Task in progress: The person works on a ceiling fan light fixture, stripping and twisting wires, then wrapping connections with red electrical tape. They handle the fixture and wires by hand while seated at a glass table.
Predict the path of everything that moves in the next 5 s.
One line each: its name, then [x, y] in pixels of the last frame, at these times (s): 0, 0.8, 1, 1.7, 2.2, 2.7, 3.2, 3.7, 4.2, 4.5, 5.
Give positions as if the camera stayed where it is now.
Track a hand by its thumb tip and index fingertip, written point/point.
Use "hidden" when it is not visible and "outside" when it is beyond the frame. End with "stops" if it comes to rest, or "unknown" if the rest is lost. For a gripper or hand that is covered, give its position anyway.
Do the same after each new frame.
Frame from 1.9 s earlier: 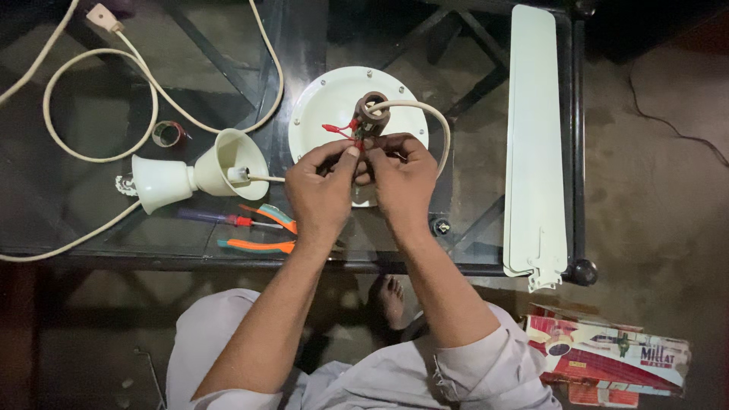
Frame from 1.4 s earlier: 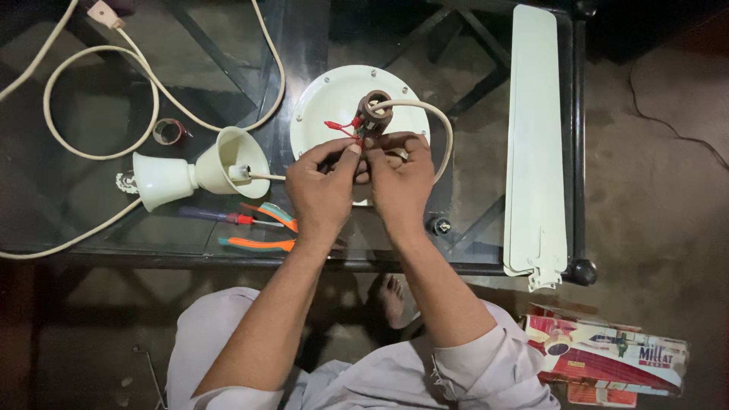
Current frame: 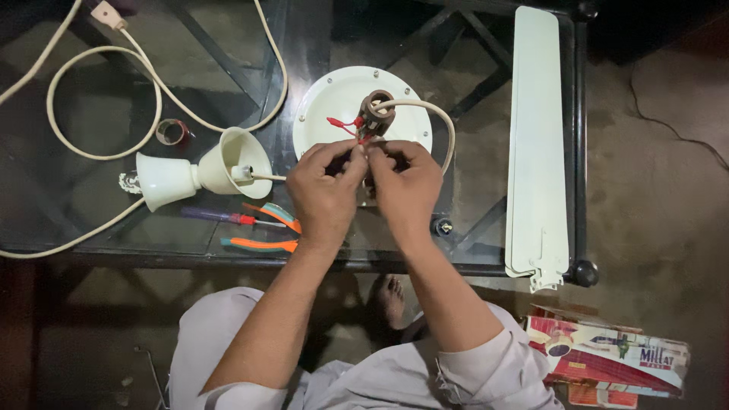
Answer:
left hand: [359, 151]/[354, 143] [359, 155]/[356, 145] [361, 155]/[357, 145] [351, 139]/[354, 135] [349, 140]/[341, 126] [356, 150]/[344, 149] [353, 162]/[354, 144] [358, 156]/[337, 133] [361, 156]/[323, 129] [358, 153]/[346, 140] [352, 150]/[352, 148]
right hand: [376, 149]/[382, 149] [369, 138]/[362, 148] [364, 143]/[361, 153] [365, 142]/[364, 154] [365, 141]/[363, 152] [366, 143]/[362, 151] [382, 143]/[370, 150] [371, 138]/[363, 156] [370, 141]/[365, 156] [370, 142]/[363, 155] [366, 144]/[359, 151]

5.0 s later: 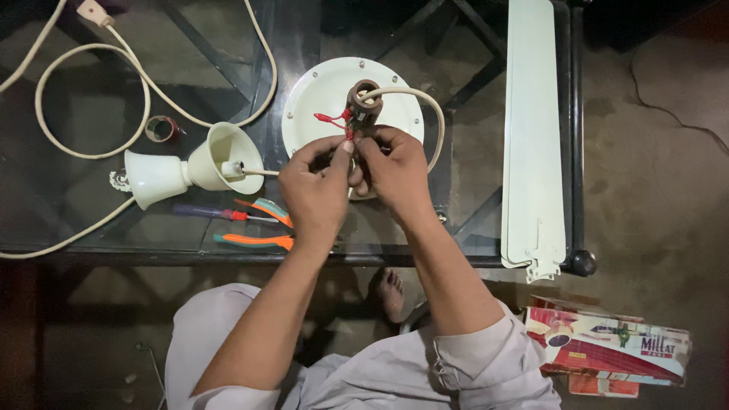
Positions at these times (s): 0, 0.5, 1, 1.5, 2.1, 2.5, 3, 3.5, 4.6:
left hand: [346, 146]/[346, 144] [346, 144]/[347, 141] [343, 141]/[339, 136] [342, 136]/[339, 137] [347, 137]/[347, 141] [349, 131]/[344, 138] [346, 139]/[343, 141] stops

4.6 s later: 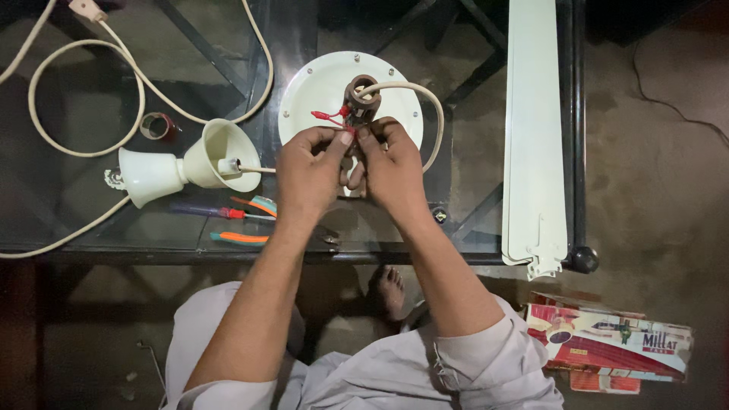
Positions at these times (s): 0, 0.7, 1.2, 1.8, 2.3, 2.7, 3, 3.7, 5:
left hand: [348, 134]/[349, 142] [349, 137]/[352, 143] [345, 135]/[352, 147] [344, 136]/[351, 148] [343, 138]/[350, 150] [342, 138]/[348, 153] [341, 135]/[348, 146] [339, 137]/[333, 125] [343, 140]/[309, 101]
right hand: [362, 132]/[361, 136] [361, 131]/[360, 132] [360, 139]/[361, 137] [365, 138]/[367, 139] [354, 138]/[350, 142] [352, 133]/[348, 146] [349, 133]/[343, 146] [352, 131]/[350, 144] [354, 129]/[354, 145]

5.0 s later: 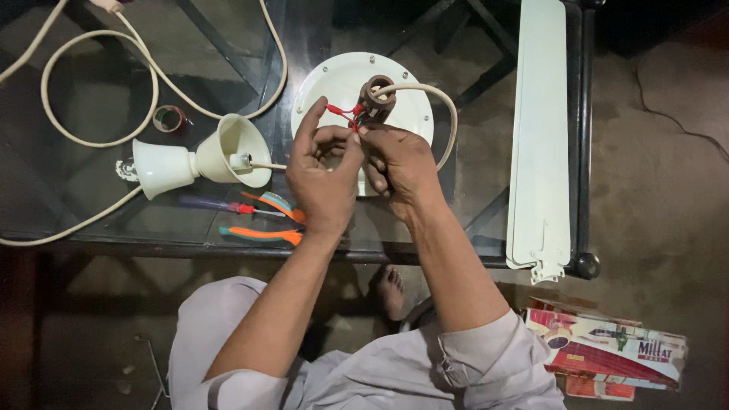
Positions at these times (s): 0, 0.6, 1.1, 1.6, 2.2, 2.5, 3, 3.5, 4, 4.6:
left hand: [355, 138]/[323, 99] [359, 139]/[316, 96] [359, 152]/[320, 135] [360, 157]/[322, 138] [357, 147]/[353, 126] [357, 142]/[352, 127] [365, 148]/[358, 127] [362, 168]/[368, 146] [344, 124]/[351, 138] [353, 130]/[350, 127]

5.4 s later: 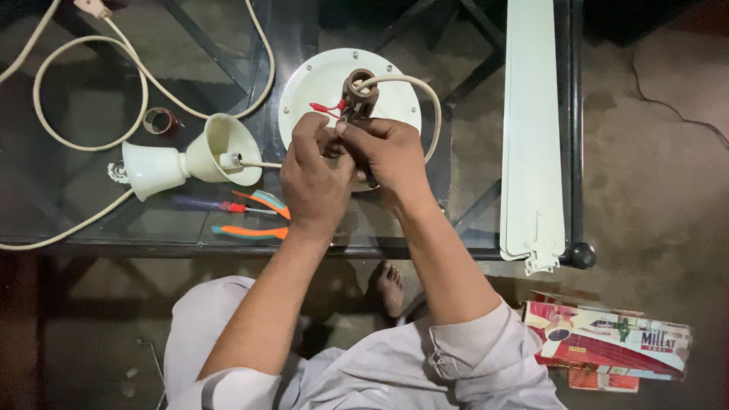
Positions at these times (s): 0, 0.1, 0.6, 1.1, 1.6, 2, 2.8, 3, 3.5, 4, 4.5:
red-taped wire connection: [343, 125] [342, 126] [344, 126] [340, 127] [342, 126] [342, 124] [343, 124] [344, 125] [346, 132] [361, 121] [349, 126]
left hand: [343, 149]/[319, 118] [343, 148]/[318, 118] [347, 143]/[327, 124] [327, 128]/[334, 135] [337, 124]/[347, 138] [340, 127]/[336, 132] [348, 135]/[340, 138] [343, 130]/[337, 131] [342, 150]/[342, 134] [347, 161]/[356, 124] [346, 141]/[342, 122]
right hand: [344, 125]/[343, 140] [344, 126]/[341, 137] [347, 125]/[343, 136] [351, 124]/[339, 131] [351, 129]/[342, 135] [350, 127]/[341, 136] [353, 132]/[342, 133] [357, 133]/[350, 132] [351, 134]/[359, 122] [367, 128]/[368, 111] [360, 131]/[404, 96]

